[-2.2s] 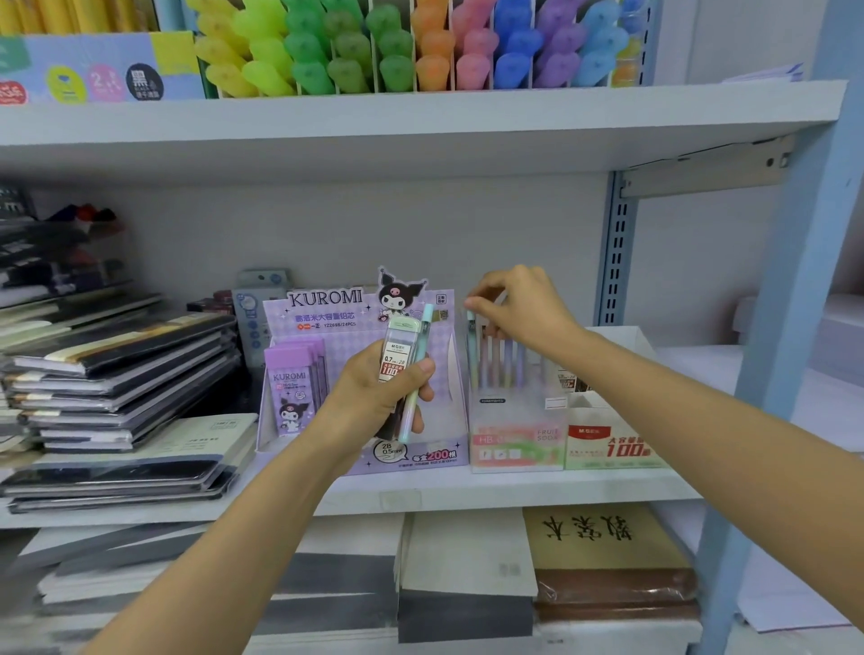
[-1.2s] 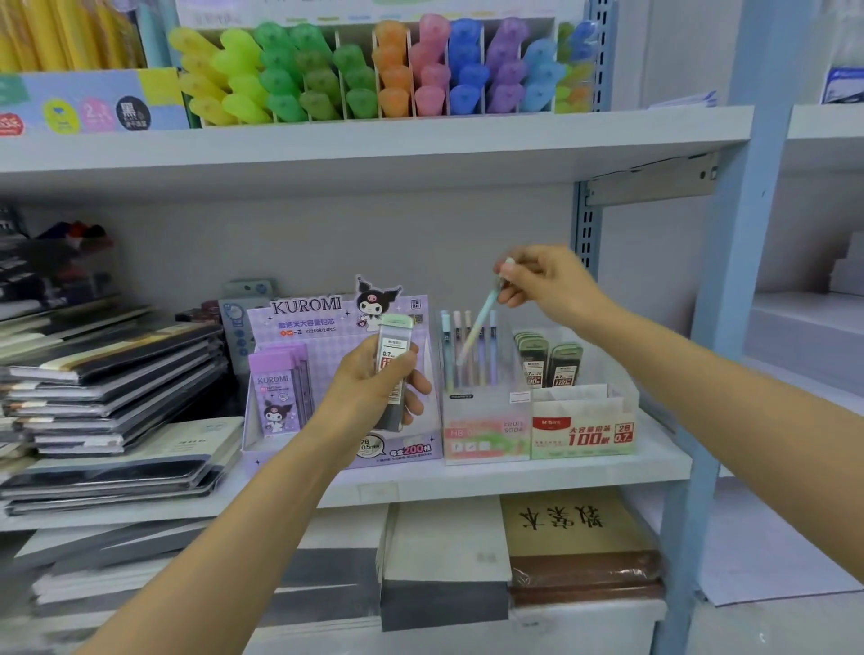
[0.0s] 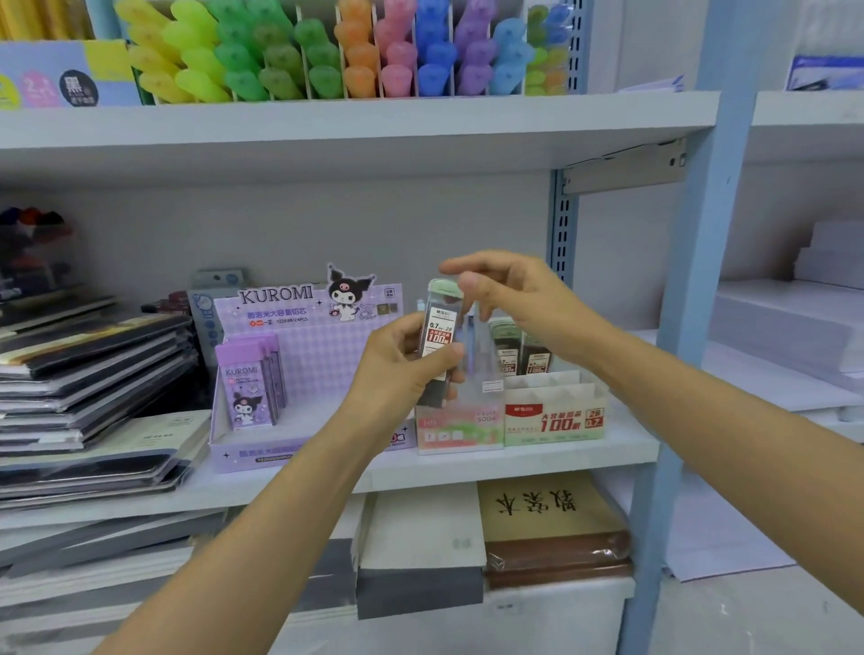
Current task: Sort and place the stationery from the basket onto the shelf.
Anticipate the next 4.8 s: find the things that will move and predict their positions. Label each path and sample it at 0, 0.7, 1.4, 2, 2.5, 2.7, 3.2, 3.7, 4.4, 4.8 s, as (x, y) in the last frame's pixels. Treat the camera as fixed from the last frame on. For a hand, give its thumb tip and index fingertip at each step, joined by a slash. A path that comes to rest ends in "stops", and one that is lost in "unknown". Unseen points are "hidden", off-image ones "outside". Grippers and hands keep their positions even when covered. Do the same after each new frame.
green-capped lead case: (439, 340) (541, 329) (533, 351) hidden hidden hidden hidden hidden hidden hidden
left hand: (460, 345)/(457, 327) (532, 441)/(543, 386) (522, 452)/(534, 393) outside outside outside outside outside outside outside
right hand: (458, 277)/(441, 268) (556, 291)/(547, 286) (538, 333)/(532, 311) outside outside outside outside outside outside outside

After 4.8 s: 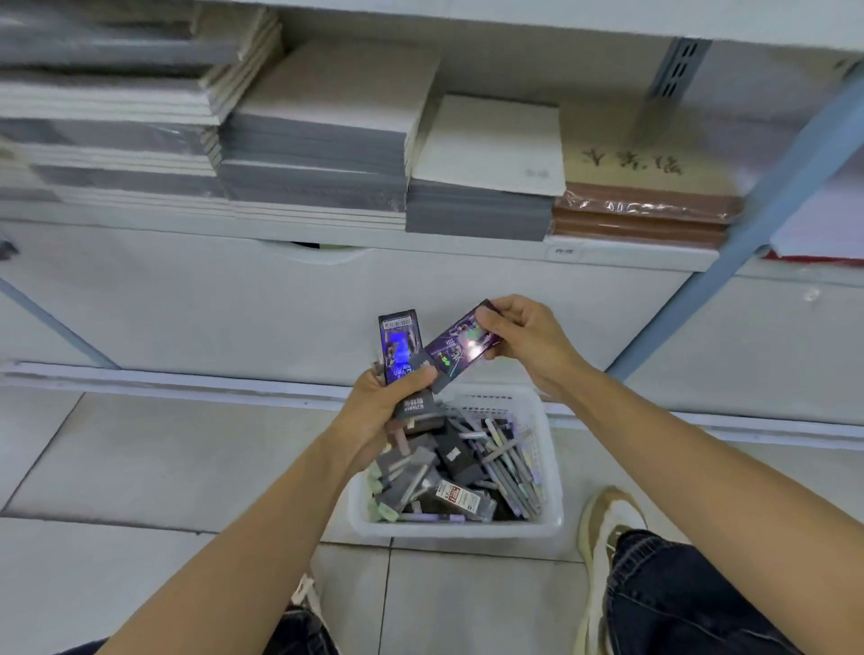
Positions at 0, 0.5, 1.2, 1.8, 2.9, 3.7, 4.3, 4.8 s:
pink mechanical pencil: (400, 435) (297, 197) outside outside outside outside outside outside
black and purple holographic lead pack: (452, 354) (438, 158) outside outside hidden hidden hidden hidden
black and purple holographic lead pack: (402, 358) (316, 128) outside outside outside outside outside outside
left hand: (434, 373)/(436, 372) (370, 112)/(362, 145) outside outside outside outside outside outside
right hand: (477, 315)/(477, 314) (449, 187)/(448, 171) outside outside outside outside outside outside

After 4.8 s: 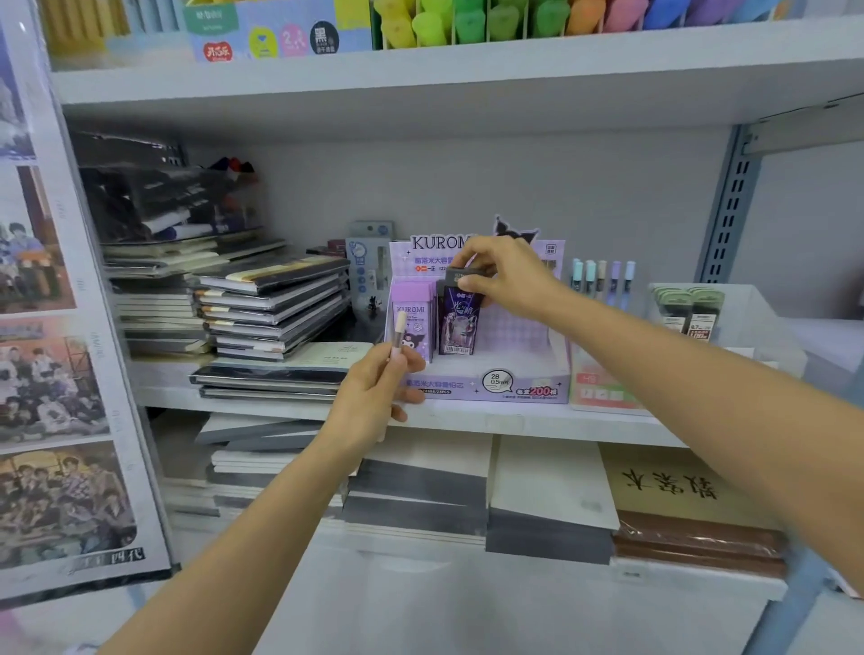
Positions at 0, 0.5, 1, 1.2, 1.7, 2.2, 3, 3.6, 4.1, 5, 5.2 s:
pink mechanical pencil: (397, 344) (400, 334) (490, 319) (543, 309) (630, 282) (613, 299) (622, 319) stops
left hand: (398, 349)/(418, 362) (408, 343)/(422, 344) (495, 326)/(504, 335) (545, 326)/(547, 318) (587, 387)/(604, 330) (575, 388)/(598, 335) (521, 536)/(536, 510) outside outside outside outside
right hand: (461, 284)/(455, 272) (440, 278)/(443, 271) (515, 273)/(506, 265) (569, 276)/(561, 263) (660, 235)/(650, 225) (621, 262)/(612, 248) (538, 461)/(537, 474) outside outside outside outside

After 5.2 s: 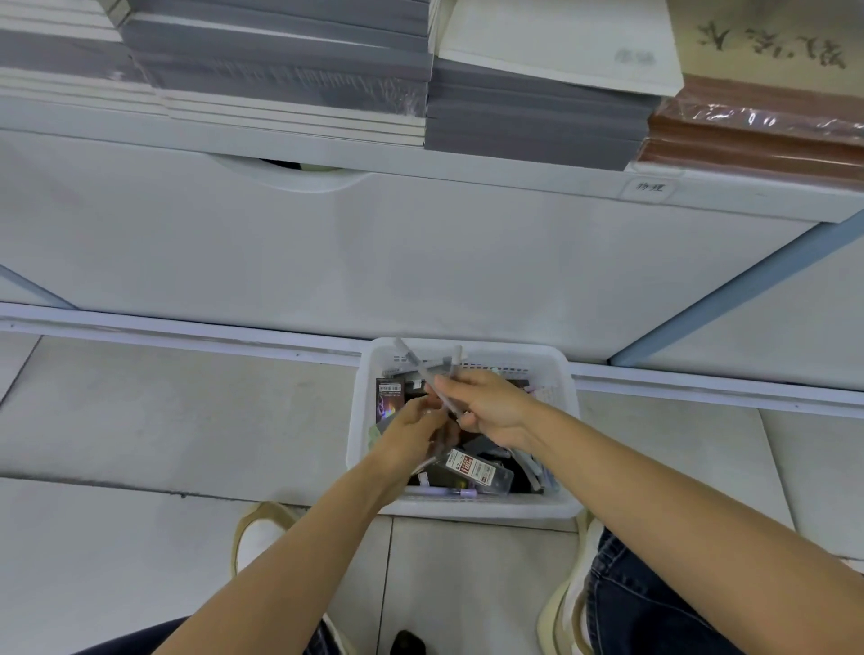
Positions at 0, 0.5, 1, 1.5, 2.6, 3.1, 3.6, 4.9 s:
gray mechanical pencil: (454, 375) (411, 378) (395, 395) hidden (408, 266) outside hidden hidden
gray mechanical pencil: (427, 377) (394, 385) (381, 398) hidden (385, 273) outside hidden hidden
green-capped lead case: (475, 469) (475, 469) (473, 426) (451, 419) (497, 296) outside hidden hidden
green-capped lead case: hidden hidden (420, 445) (418, 436) (434, 320) outside hidden hidden
left hand: (446, 408)/(456, 409) (400, 390)/(418, 407) (405, 424)/(396, 430) (411, 456)/(399, 450) (410, 303)/(393, 327) outside unknown
right hand: (433, 381)/(425, 387) (420, 405)/(419, 387) (462, 434)/(468, 429) (434, 441)/(452, 444) (454, 330)/(460, 294) outside unknown

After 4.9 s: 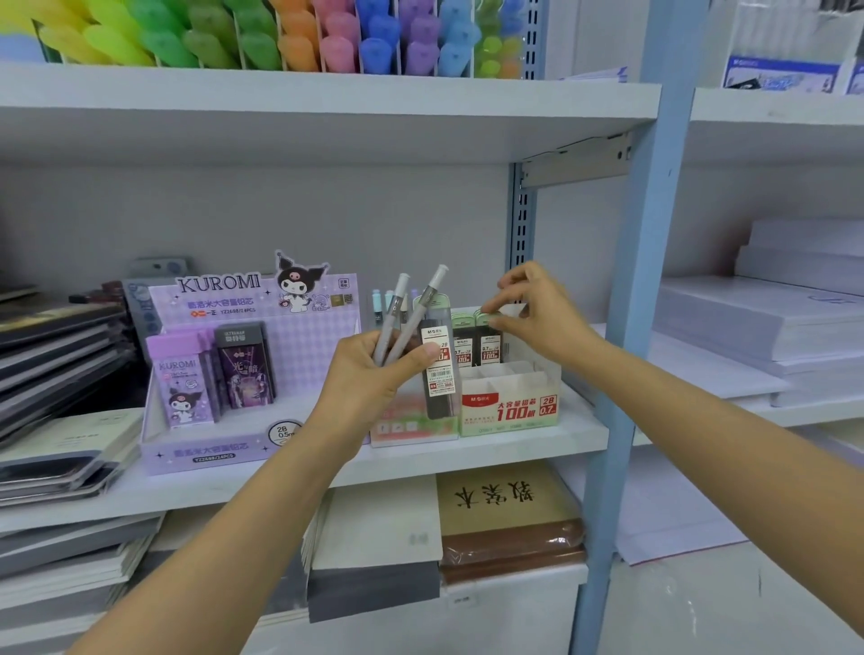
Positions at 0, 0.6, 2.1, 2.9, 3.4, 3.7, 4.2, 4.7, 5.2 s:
gray mechanical pencil: (416, 316) (428, 298) (440, 322) (424, 316) (417, 326) stops
gray mechanical pencil: (390, 320) (401, 306) (410, 333) (333, 335) (343, 329) (344, 326) (392, 288) (430, 314) (425, 328)
green-capped lead case: (437, 359) (548, 272) hidden hidden hidden hidden hidden hidden hidden
left hand: (437, 345)/(428, 355) (420, 312)/(441, 334) (426, 340)/(444, 358) (338, 351)/(365, 357) (346, 343)/(373, 350) (345, 341)/(374, 347) (361, 328)/(376, 321) (391, 404)/(392, 349) (395, 407)/(393, 349)
right hand: (485, 316)/(483, 305) (550, 233)/(537, 225) (445, 290)/(429, 281) (425, 283)/(425, 280) (407, 301)/(415, 279) (407, 304)/(415, 291) (410, 250)/(401, 254) (433, 275)/(431, 277) (422, 296)/(428, 282)

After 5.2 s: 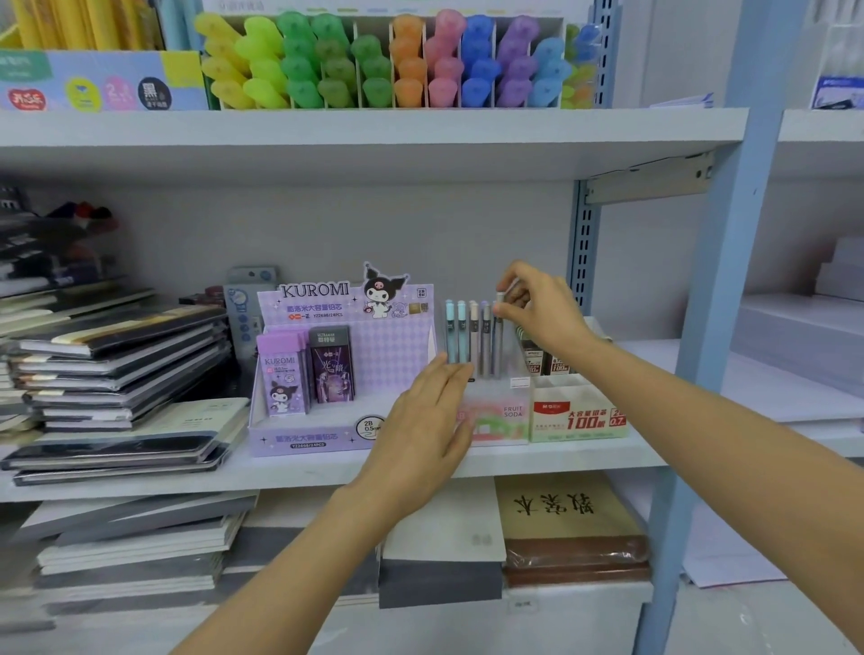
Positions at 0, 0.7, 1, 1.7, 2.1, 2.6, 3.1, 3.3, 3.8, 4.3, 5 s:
pale green mechanical pencil: hidden hidden outside outside outside outside outside outside outside (377, 645) (475, 379)
bunch of green-capped lead cases: hidden hidden outside outside outside outside outside outside outside (386, 631) (482, 409)
green-capped lead case: hidden hidden outside outside outside outside outside outside outside (441, 564) (615, 314)
left hand: (474, 408)/(472, 354) (403, 596)/(413, 560) outside outside outside outside outside outside outside (422, 575)/(415, 604) (490, 370)/(500, 387)
right hand: (493, 306)/(500, 293) (424, 498)/(419, 511) outside outside outside outside outside outside outside (438, 530)/(419, 507) (618, 296)/(621, 290)

